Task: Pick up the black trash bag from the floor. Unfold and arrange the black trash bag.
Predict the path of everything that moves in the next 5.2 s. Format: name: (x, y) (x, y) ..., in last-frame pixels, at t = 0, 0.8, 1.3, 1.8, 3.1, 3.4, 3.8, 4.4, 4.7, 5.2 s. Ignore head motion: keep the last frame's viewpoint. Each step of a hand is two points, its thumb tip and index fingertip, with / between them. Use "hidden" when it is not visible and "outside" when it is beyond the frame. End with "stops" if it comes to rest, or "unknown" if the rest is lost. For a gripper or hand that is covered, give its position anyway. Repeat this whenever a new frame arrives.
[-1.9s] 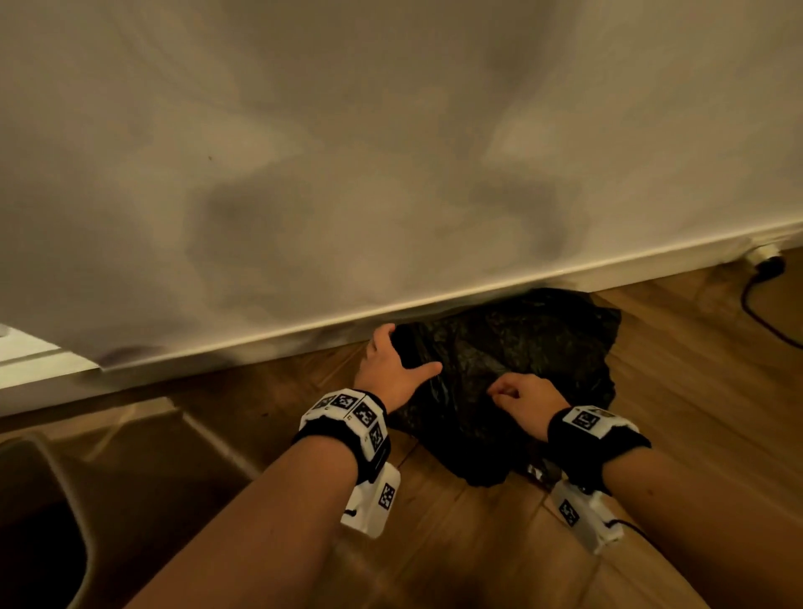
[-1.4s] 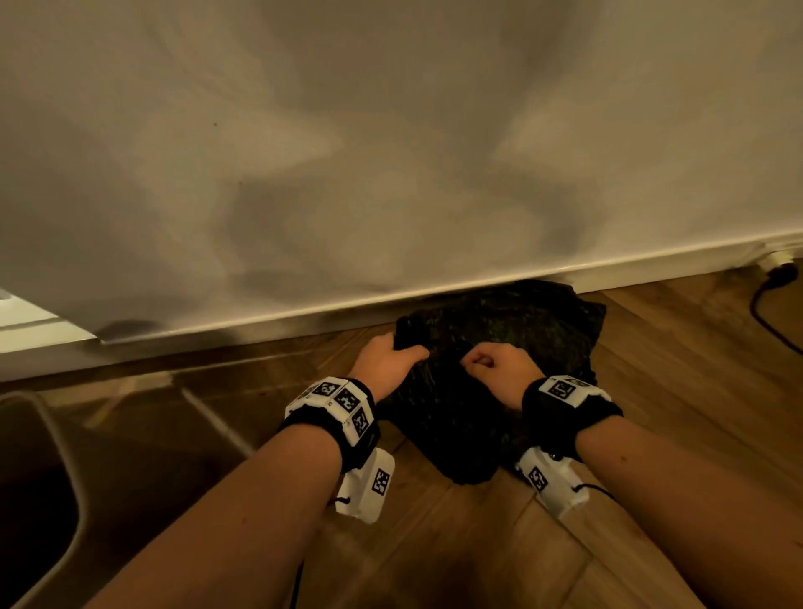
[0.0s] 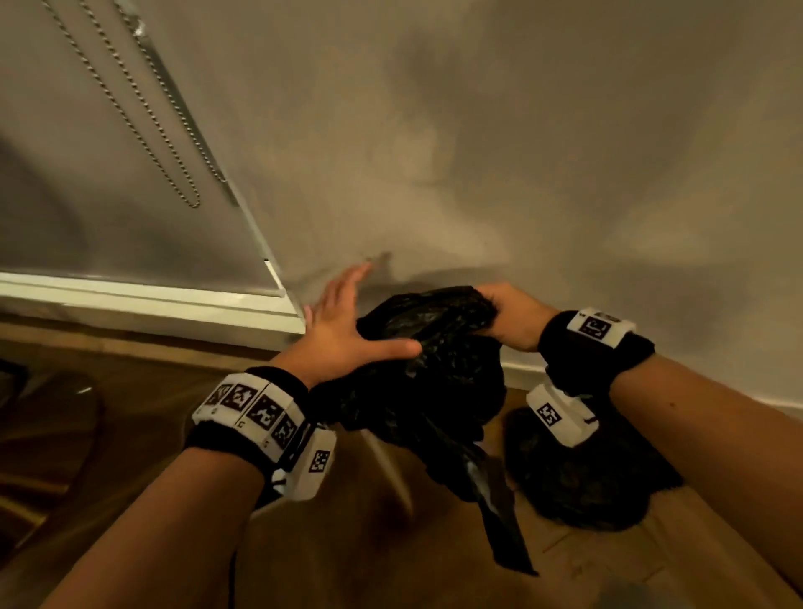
black trash bag: (424, 377) (317, 437) (310, 440) (304, 450) (272, 431) (280, 471) (294, 511) (266, 470) (316, 484) (296, 458)
left hand: (419, 343)/(368, 260) (240, 363)/(238, 364) (195, 376)/(199, 378) (239, 367)/(256, 373) (148, 416)/(144, 408) (142, 373)/outside (251, 309)/(250, 305) (71, 253)/(89, 269) (352, 366)/(325, 314) (149, 325)/(169, 321)
right hand: (454, 331)/(447, 320) (381, 335)/(383, 340) (431, 282)/(432, 270) (300, 394)/(306, 382) (369, 274)/(357, 274) (329, 257)/(321, 272) (304, 328)/(302, 286) (367, 292)/(375, 307) (298, 263)/(290, 282) (364, 420)/(356, 394)

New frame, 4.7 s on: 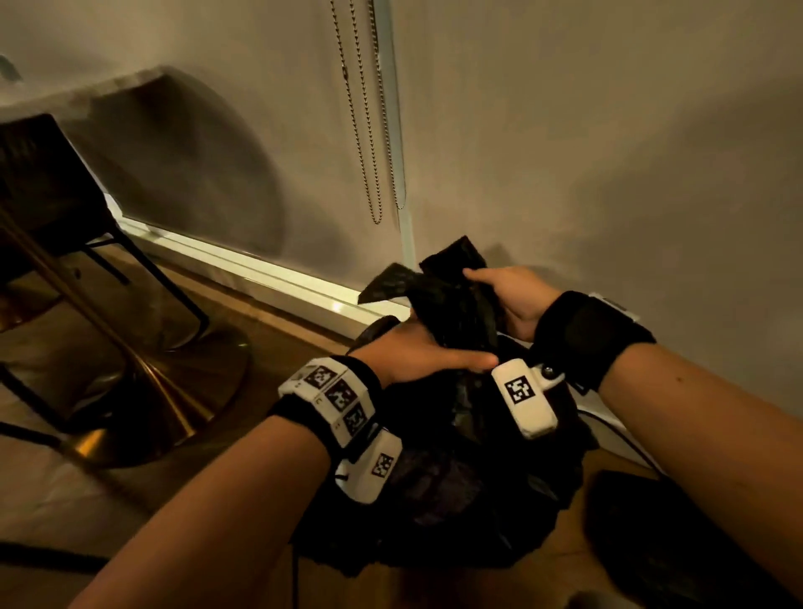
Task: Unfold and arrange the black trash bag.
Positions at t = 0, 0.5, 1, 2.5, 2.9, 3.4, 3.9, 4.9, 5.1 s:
black trash bag: (445, 433) (429, 414) (416, 424) (411, 388) (433, 395) (414, 412) (428, 419) (452, 418) (480, 427)
left hand: (491, 355)/(468, 317) (348, 296)/(354, 298) (451, 351)/(446, 250) (444, 319)/(451, 322) (415, 329)/(428, 348) (350, 280)/(365, 312) (352, 235)/(390, 267) (407, 357)/(407, 350) (358, 328)/(383, 315)
right hand: (460, 274)/(448, 287) (485, 402)/(474, 388) (441, 328)/(446, 325) (453, 309)/(445, 315) (500, 257)/(486, 274) (498, 232)/(475, 252) (475, 363)/(471, 349) (463, 246)/(457, 257) (517, 318)/(508, 314)

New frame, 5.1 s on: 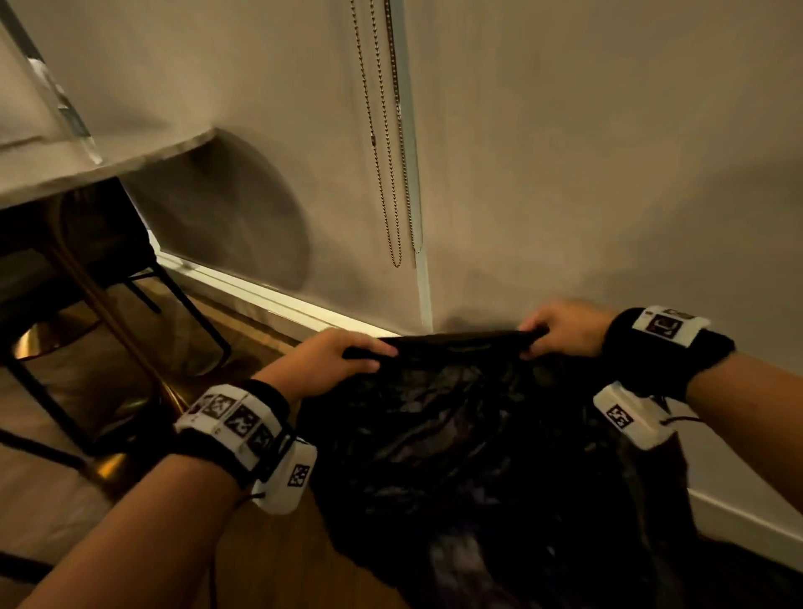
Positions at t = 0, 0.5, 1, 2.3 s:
black trash bag: (489, 465) (461, 428) (446, 426) (441, 437)
left hand: (377, 366)/(400, 354) (332, 355)/(363, 303) (308, 308)/(321, 265) (406, 399)/(413, 397)
right hand: (524, 361)/(516, 357) (513, 317)/(505, 321) (519, 329)/(512, 326) (463, 313)/(452, 326)

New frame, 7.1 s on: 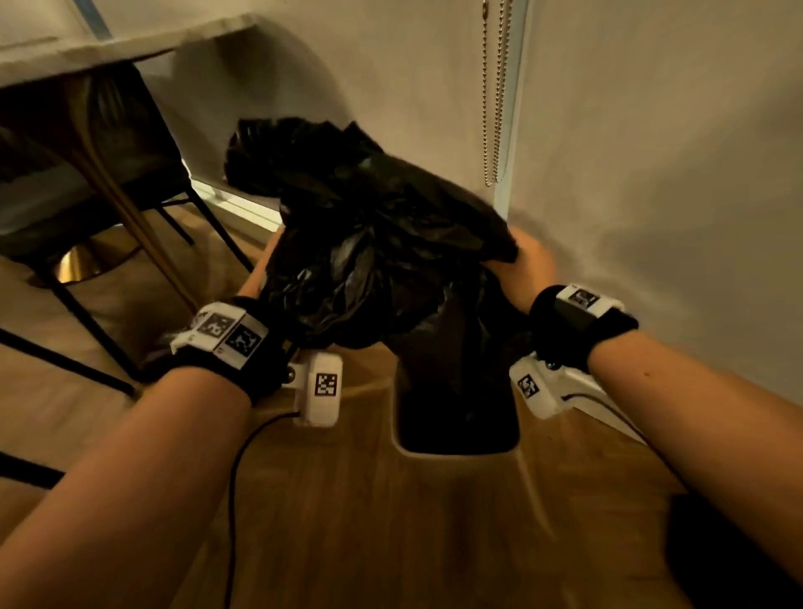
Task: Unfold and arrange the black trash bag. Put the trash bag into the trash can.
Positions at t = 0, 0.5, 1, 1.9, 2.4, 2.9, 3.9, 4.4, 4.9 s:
black trash bag: (389, 257) (425, 318) (457, 373) (445, 366) (456, 367) (459, 385) (441, 405) (451, 406) (453, 431)

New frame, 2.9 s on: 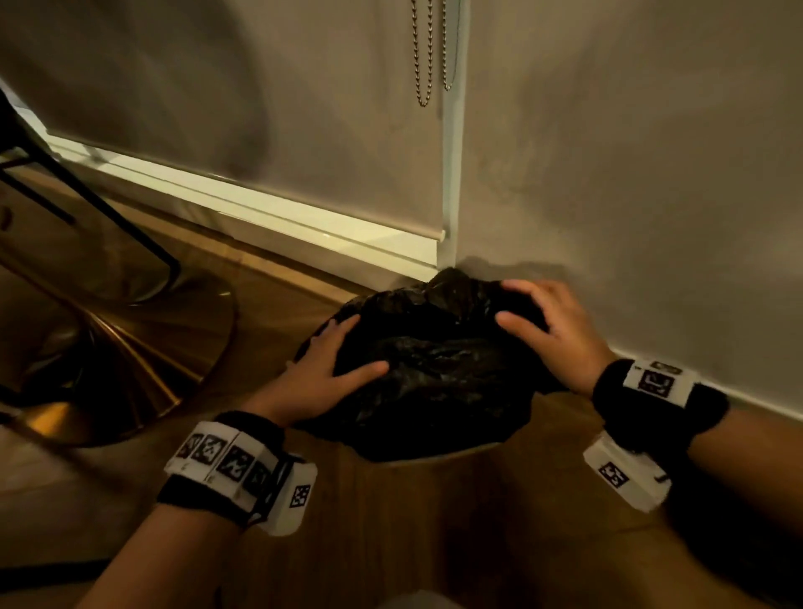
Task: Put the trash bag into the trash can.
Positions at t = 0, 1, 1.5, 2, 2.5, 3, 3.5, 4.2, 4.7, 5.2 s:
black trash bag: (429, 368) (409, 393) (422, 393) (426, 419) (435, 430) (443, 428) (444, 424) (438, 431) (429, 425) (456, 397)
left hand: (381, 365)/(362, 313) (355, 495)/(355, 483) (372, 392)/(361, 340) (386, 401)/(335, 329) (374, 375)/(378, 337) (421, 432)/(439, 403) (373, 402)/(383, 417) (362, 317)/(359, 339) (303, 352)/(309, 364) (326, 387)/(348, 414)
right hand: (503, 313)/(503, 281) (521, 452)/(505, 446) (513, 452)/(509, 430) (458, 311)/(475, 334) (477, 349)/(489, 306) (510, 344)/(498, 327) (502, 417)/(526, 416) (458, 315)/(478, 346) (497, 335)/(537, 327) (525, 320)/(547, 335)

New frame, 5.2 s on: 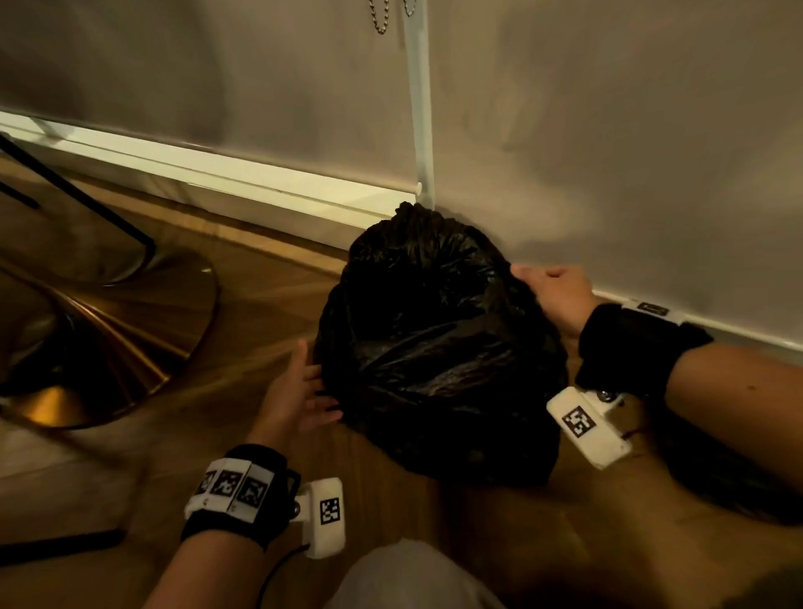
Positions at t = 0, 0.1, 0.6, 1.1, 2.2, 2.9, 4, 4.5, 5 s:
black trash bag: (439, 345) (440, 341) (432, 328) (430, 351) (428, 337) (469, 332) (436, 339) (436, 328) (438, 327)
left hand: (308, 345)/(333, 371) (319, 336)/(350, 376) (356, 349)/(371, 364) (319, 354)/(348, 351) (358, 384)/(370, 370) (403, 404)/(393, 384) (348, 389)/(387, 385) (359, 384)/(398, 384) (374, 382)/(421, 381)
right hand: (502, 261)/(528, 277) (514, 289)/(522, 316) (508, 303)/(491, 340) (546, 313)/(515, 320) (536, 331)/(514, 338) (522, 346)/(525, 342) (557, 329)/(509, 336) (536, 336)/(496, 345) (555, 337)/(506, 359)

